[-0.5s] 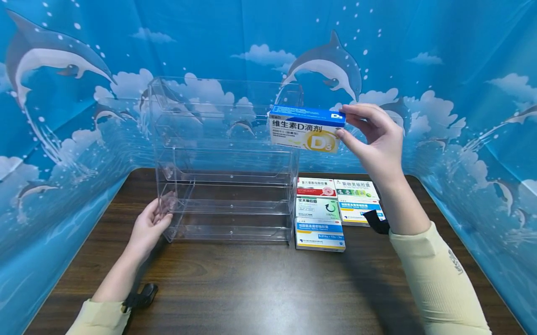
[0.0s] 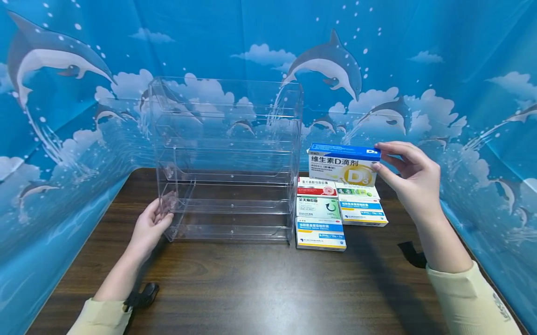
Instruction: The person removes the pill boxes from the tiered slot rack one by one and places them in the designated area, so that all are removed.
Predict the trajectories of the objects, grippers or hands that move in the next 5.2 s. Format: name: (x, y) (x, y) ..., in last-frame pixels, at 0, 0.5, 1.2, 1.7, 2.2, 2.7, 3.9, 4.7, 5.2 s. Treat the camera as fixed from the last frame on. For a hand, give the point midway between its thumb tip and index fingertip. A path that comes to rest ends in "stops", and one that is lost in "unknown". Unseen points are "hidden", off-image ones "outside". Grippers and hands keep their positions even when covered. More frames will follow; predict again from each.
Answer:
blue and white vitamin D3 box: (344, 165) (363, 197) (380, 225) (379, 239) (374, 239) (372, 240) (370, 239) stops
right hand: (372, 155) (385, 186) (401, 213) (396, 227) (389, 231) (386, 232) (382, 243) (380, 239) (379, 238)

